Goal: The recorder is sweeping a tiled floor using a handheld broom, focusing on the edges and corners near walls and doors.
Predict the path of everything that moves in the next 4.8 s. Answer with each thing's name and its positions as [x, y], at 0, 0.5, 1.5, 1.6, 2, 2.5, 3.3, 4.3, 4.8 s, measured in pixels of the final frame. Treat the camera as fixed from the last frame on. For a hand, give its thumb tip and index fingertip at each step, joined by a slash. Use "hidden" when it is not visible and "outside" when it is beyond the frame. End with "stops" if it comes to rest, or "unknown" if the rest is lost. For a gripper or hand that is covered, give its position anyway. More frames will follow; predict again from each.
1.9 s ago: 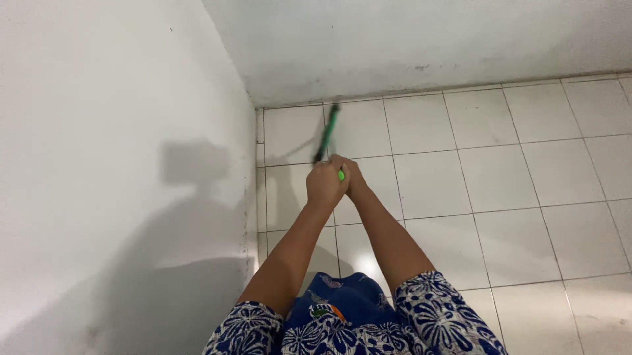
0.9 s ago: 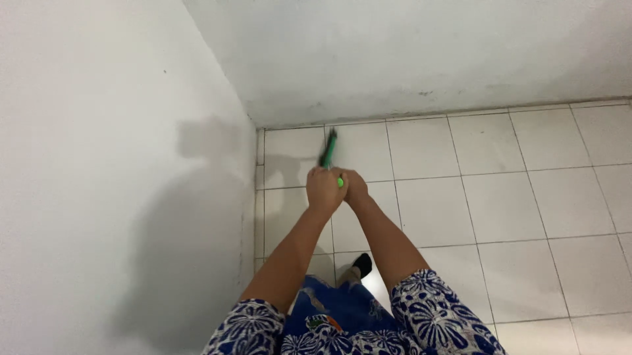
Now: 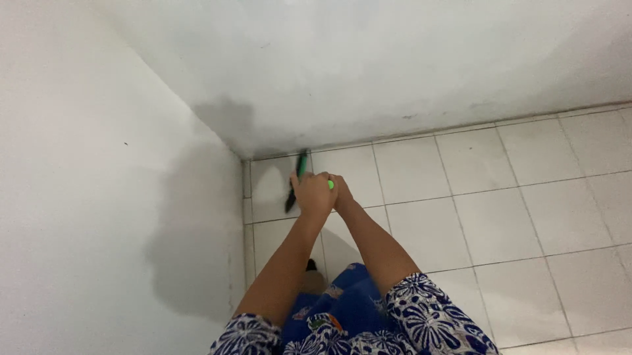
green broom with black bristles: [301, 169] [355, 146] [321, 142] [326, 149] [390, 164] [375, 175] [412, 173] [492, 135] [468, 112]
left hand: [332, 178]/[325, 180] [338, 160]/[339, 159] [329, 155]/[327, 159] [337, 165]/[335, 168] [360, 170]/[359, 170] [372, 194]/[371, 194] [416, 190]/[411, 191] [466, 129]/[464, 131] [471, 129]/[464, 131]
right hand: [317, 189]/[318, 183] [332, 172]/[337, 167] [316, 169]/[322, 163] [323, 178]/[329, 173] [352, 179]/[357, 173] [359, 196]/[365, 195] [392, 194]/[398, 191] [444, 137]/[450, 135] [443, 134]/[450, 132]

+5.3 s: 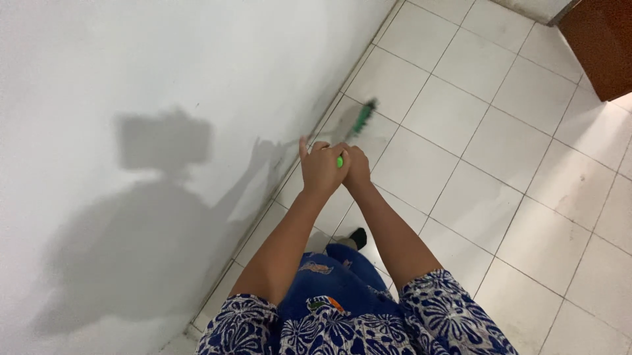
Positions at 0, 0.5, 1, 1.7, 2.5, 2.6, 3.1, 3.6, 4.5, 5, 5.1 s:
green broom with black bristles: [359, 124] [380, 120] [346, 73] [360, 55] [383, 64] [371, 73] [424, 85] [401, 57] [416, 16] outside outside
left hand: [344, 152]/[343, 149] [366, 132]/[364, 135] [363, 93]/[359, 97] [353, 63]/[350, 69] [381, 66]/[375, 75] [380, 80]/[372, 85] [383, 69]/[379, 75] [394, 60]/[389, 66] [410, 10]/[404, 20] outside outside
right hand: [333, 162]/[336, 151] [351, 146]/[354, 139] [342, 116]/[345, 107] [336, 88]/[341, 80] [357, 94]/[364, 90] [354, 104]/[364, 98] [374, 90]/[376, 91] [371, 82]/[376, 79] [388, 39]/[392, 37] outside [389, 2]/outside

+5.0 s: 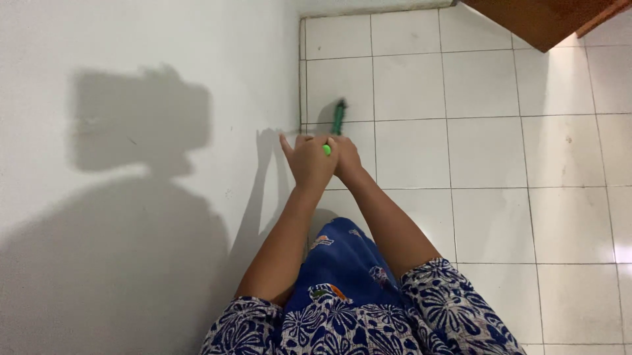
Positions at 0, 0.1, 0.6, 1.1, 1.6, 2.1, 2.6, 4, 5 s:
green broom with black bristles: [338, 124] [322, 129] [375, 120] [330, 89] [360, 25] [366, 30] outside outside outside
left hand: [331, 140]/[328, 146] [331, 143]/[329, 150] [330, 125]/[328, 130] [338, 102]/[338, 106] [348, 38]/[345, 48] [359, 42]/[358, 48] outside/[327, 4] outside outside
right hand: [317, 156]/[318, 142] [317, 160]/[320, 149] [330, 138]/[332, 131] [325, 124]/[326, 116] [335, 67]/[337, 57] [347, 66]/[349, 60] [317, 27]/[318, 23] outside [326, 23]/[331, 19]

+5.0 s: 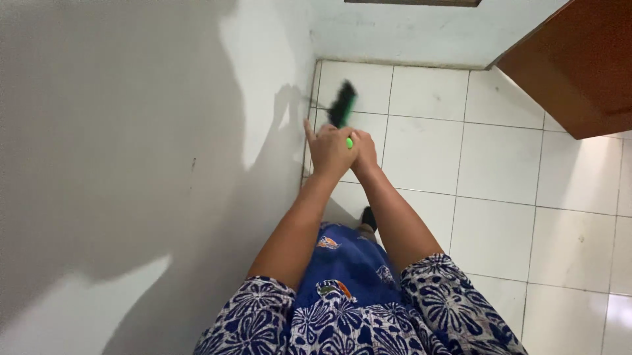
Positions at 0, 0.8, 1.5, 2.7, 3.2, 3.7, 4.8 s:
green broom with black bristles: [343, 113] [380, 154] [387, 145] [428, 155] [386, 86] [488, 95] [526, 114]
left hand: [353, 133]/[350, 135] [379, 170]/[374, 175] [398, 167]/[391, 167] [397, 157]/[393, 156] [398, 110]/[392, 114] [462, 105]/[458, 104] [535, 129]/[524, 126]
right hand: [335, 145]/[341, 139] [357, 178]/[366, 170] [369, 173]/[378, 167] [377, 160]/[384, 159] [372, 115]/[373, 115] [429, 115]/[436, 109] [482, 133]/[490, 129]

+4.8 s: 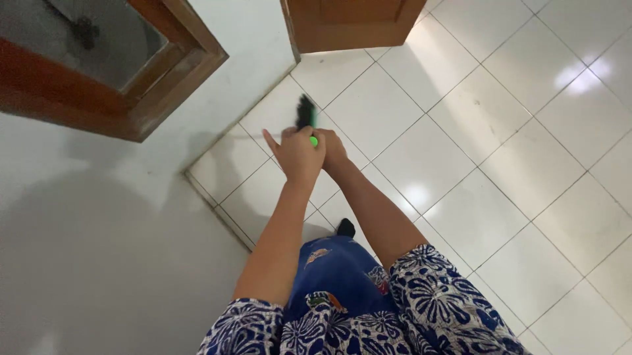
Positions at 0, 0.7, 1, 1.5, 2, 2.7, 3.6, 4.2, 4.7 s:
green broom with black bristles: [307, 118] [300, 87] [353, 95] [286, 64] [356, 56] [426, 43] [436, 52] [501, 106] [372, 215]
left hand: [316, 131]/[311, 132] [329, 107]/[322, 105] [340, 100]/[334, 109] [304, 86]/[298, 86] [312, 56]/[309, 64] [372, 26]/[368, 37] [447, 57]/[432, 67] [445, 96]/[441, 99] [413, 157]/[409, 157]
right hand: [302, 151]/[306, 140] [304, 119]/[309, 111] [323, 118]/[332, 111] [285, 98]/[289, 93] [310, 78]/[315, 71] [360, 56]/[365, 55] [402, 90]/[411, 92] [427, 106]/[431, 105] [397, 166]/[394, 172]

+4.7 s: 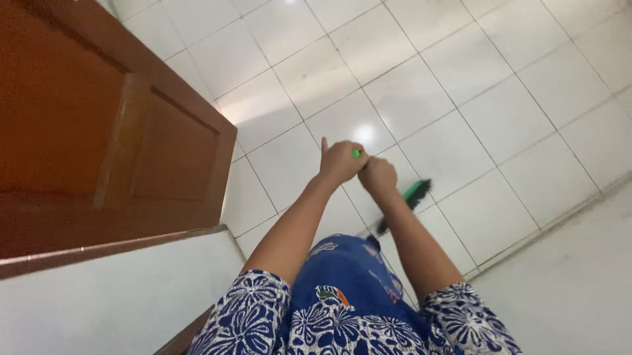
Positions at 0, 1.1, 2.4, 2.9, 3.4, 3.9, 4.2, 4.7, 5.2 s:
green broom with black bristles: [408, 198] [397, 166] [557, 160] [527, 164] [612, 136] [568, 97] [626, 37] [629, 108] outside
left hand: [366, 153]/[363, 156] [403, 195]/[397, 196] [559, 184]/[544, 184] [539, 187]/[526, 188] [610, 157]/[600, 156] [585, 123]/[566, 124] outside outside/[621, 111] outside
right hand: [363, 164]/[367, 167] [376, 193]/[384, 188] [509, 180]/[515, 180] [487, 188]/[494, 186] [549, 162]/[557, 156] [529, 130]/[529, 128] [615, 91]/[605, 85] [562, 131]/[565, 126] outside

